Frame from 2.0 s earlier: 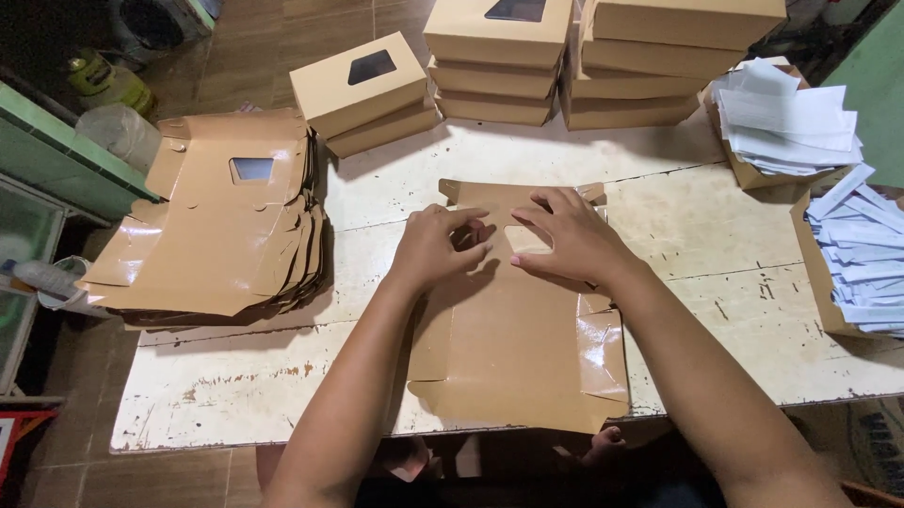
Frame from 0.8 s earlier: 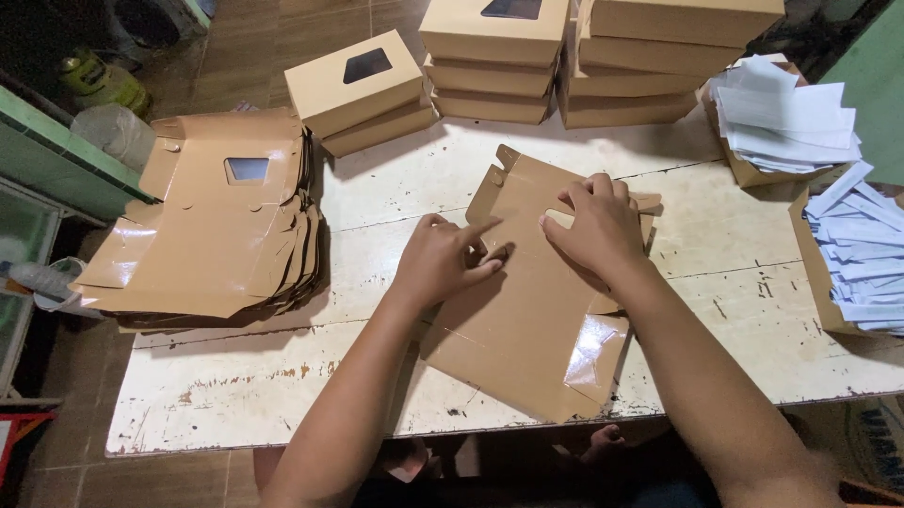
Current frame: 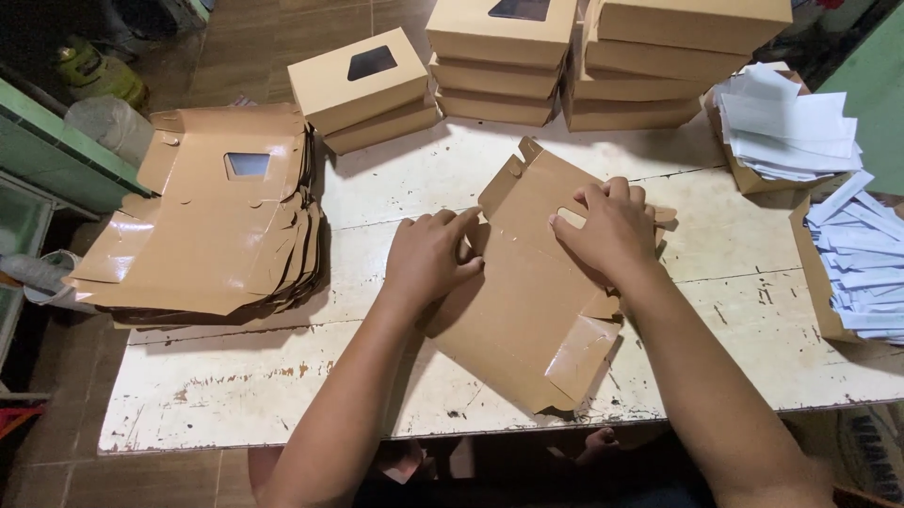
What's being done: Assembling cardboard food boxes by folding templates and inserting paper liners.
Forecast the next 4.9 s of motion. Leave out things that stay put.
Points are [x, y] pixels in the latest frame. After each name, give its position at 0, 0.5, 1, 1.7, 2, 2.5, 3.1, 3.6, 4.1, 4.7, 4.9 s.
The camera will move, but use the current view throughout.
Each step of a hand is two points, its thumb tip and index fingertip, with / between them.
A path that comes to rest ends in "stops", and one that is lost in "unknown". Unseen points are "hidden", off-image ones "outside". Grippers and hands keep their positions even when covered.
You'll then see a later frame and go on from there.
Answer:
brown cardboard food box template with window: [534, 275] [516, 272] [532, 272] [533, 270] [535, 268] [539, 264] [541, 261] [546, 260] [557, 258] [557, 270] [560, 273]
left hand: [478, 261]/[479, 212] [460, 238]/[471, 191] [488, 261]/[502, 212] [441, 226]/[437, 177] [437, 228]/[436, 163] [458, 230]/[451, 177] [449, 234]/[458, 183] [427, 225]/[418, 176] [469, 225]/[450, 160] [515, 366]/[515, 322] [535, 356]/[534, 327]
right hand: [556, 218]/[579, 202] [543, 238]/[559, 228] [512, 277]/[511, 228] [514, 271]/[517, 228] [515, 269]/[520, 225] [520, 264]/[526, 220] [523, 261]/[528, 218] [525, 281]/[532, 223] [531, 284]/[535, 223] [553, 275]/[548, 230] [563, 224]/[570, 185]

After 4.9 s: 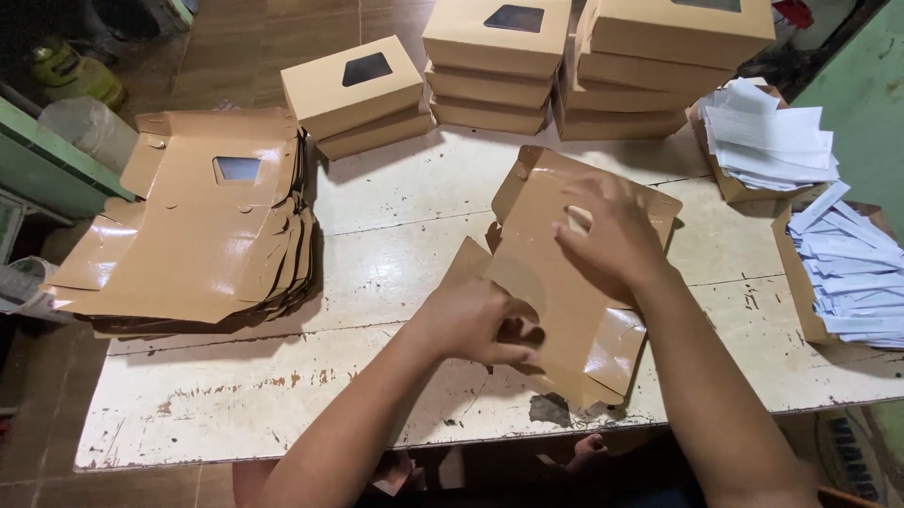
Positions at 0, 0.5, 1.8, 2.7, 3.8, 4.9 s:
brown cardboard food box template with window: [555, 279] [545, 292] [542, 299] [530, 266] [538, 299] [525, 291]
left hand: [533, 362]/[530, 333] [484, 292]/[491, 243] [513, 310]/[516, 279] [501, 264]/[499, 254] [502, 307]/[498, 297] [534, 337]/[528, 254]
right hand: [558, 231]/[564, 193] [552, 248]/[566, 192] [580, 204]/[573, 192] [600, 219]/[580, 210] [547, 253]/[522, 233] [614, 175]/[594, 168]

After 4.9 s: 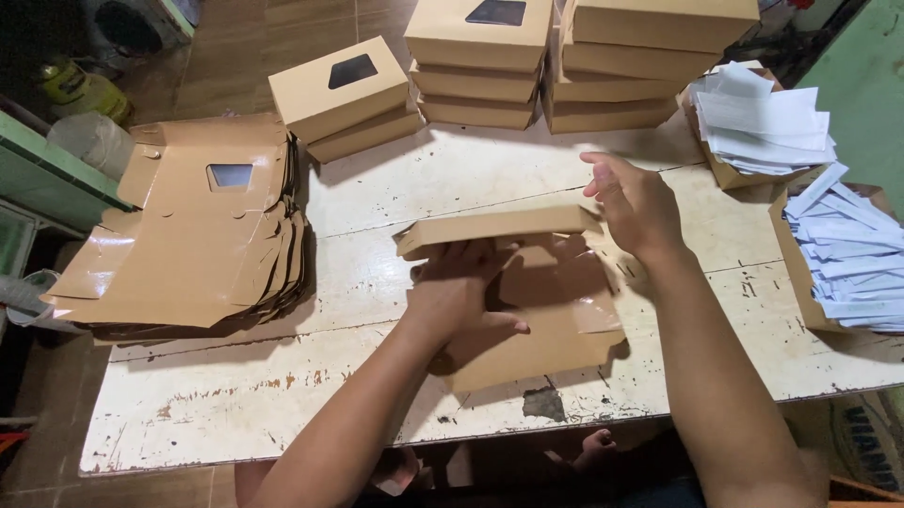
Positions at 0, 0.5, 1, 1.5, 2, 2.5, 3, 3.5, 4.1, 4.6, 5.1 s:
brown cardboard food box template with window: [516, 286] [506, 273] [493, 266] [483, 255] [483, 257] [484, 250] [475, 256] [474, 260] [499, 265] [491, 273] [479, 269]
left hand: [526, 332]/[518, 249] [497, 305]/[488, 266] [495, 294]/[474, 258] [494, 285]/[469, 250] [492, 284]/[468, 251] [462, 291]/[466, 250] [485, 292]/[482, 245] [479, 301]/[475, 245] [489, 313]/[536, 284] [488, 329]/[496, 308] [505, 276]/[520, 223]
right hand: [600, 166]/[582, 160] [602, 160]/[586, 174] [590, 191]/[599, 186] [576, 209]/[569, 212] [569, 285]/[531, 233] [580, 214]/[566, 197] [546, 219]/[506, 213] [513, 235]/[488, 236] [626, 142]/[588, 149] [566, 209]/[576, 188] [549, 216]/[550, 205]

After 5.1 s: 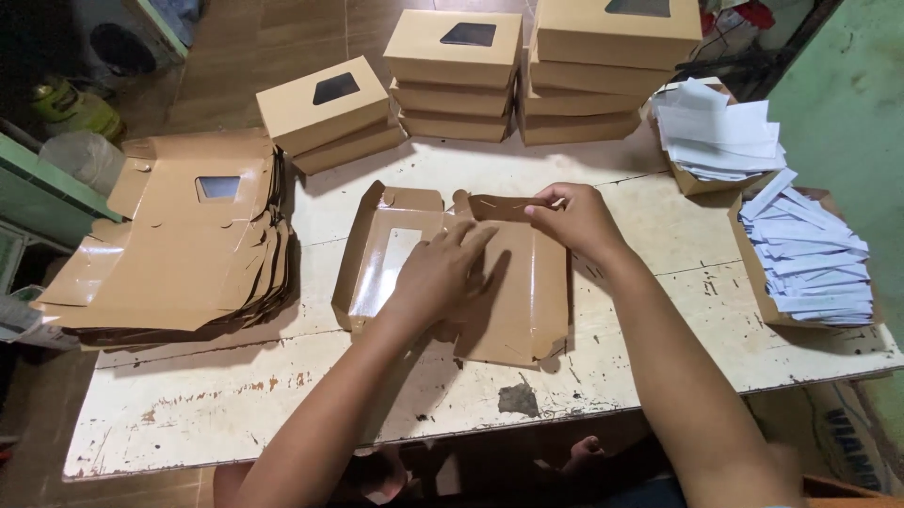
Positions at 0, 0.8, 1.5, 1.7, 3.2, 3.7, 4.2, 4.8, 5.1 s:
brown cardboard food box template with window: [459, 272] [442, 280] [445, 284] [445, 286] [437, 280] [434, 281] [450, 268] [455, 248] [452, 240]
left hand: [484, 278]/[497, 228] [492, 225]/[491, 221] [505, 229]/[511, 232] [504, 230]/[511, 232] [502, 228]/[505, 223] [494, 224]/[494, 225] [533, 285]/[546, 267] [498, 332]/[518, 309] [496, 291]/[500, 289]
right hand: [525, 221]/[526, 211] [524, 202]/[517, 199] [532, 229]/[528, 222] [532, 232]/[529, 226] [510, 229]/[507, 223] [506, 229]/[499, 215] [521, 214]/[517, 206] [534, 204]/[531, 201] [529, 188]/[532, 171]

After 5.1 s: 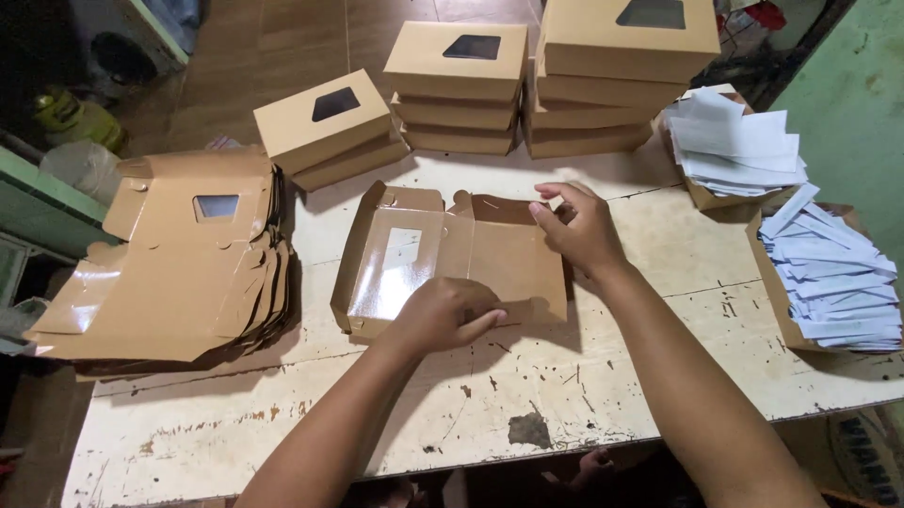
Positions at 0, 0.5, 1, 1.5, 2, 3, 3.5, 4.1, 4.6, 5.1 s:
brown cardboard food box template with window: [455, 262] [428, 253] [427, 255] [425, 251] [418, 252] [444, 241] [452, 217] [488, 205] [528, 230] [548, 232]
left hand: [501, 316]/[505, 313] [476, 265]/[478, 268] [479, 265]/[487, 270] [480, 264]/[491, 264] [485, 270]/[499, 260] [518, 338]/[531, 310] [439, 258]/[467, 237] [479, 286]/[424, 228] [476, 281]/[462, 219] [477, 281]/[473, 222]
right hand: [535, 209]/[537, 190] [510, 263]/[532, 264] [503, 270]/[525, 273] [499, 284]/[506, 244] [505, 281]/[501, 238] [507, 284]/[502, 273] [517, 251]/[519, 265] [503, 280]/[502, 286] [483, 271]/[480, 262] [528, 274]/[524, 263]

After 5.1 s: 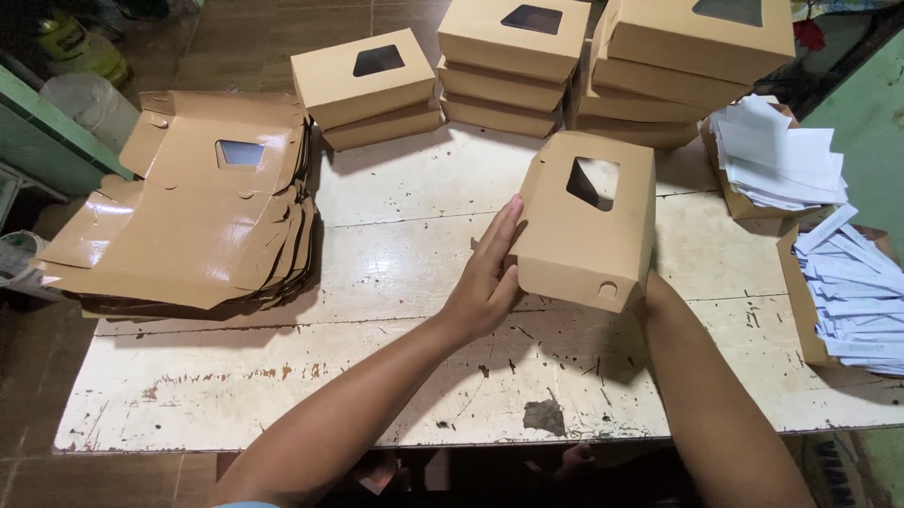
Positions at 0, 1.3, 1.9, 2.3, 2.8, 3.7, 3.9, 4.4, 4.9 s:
brown cardboard food box template with window: [585, 223] [561, 202] [484, 175] [492, 178] [491, 193] [473, 228] [470, 210] [460, 194] [461, 191]
left hand: [511, 263]/[518, 202] [505, 238]/[503, 202] [420, 205]/[440, 201] [408, 177]/[429, 185] [405, 179]/[419, 194] [427, 188]/[400, 186] [482, 223]/[460, 219] [535, 269]/[513, 249] [519, 261]/[496, 269]
right hand: [552, 265]/[548, 253] [507, 275]/[512, 246] [577, 203]/[588, 170] [605, 180]/[576, 184] [582, 203]/[563, 198] [570, 212]/[554, 190] [561, 221]/[549, 206] [528, 250]/[524, 227] [530, 255]/[529, 226]

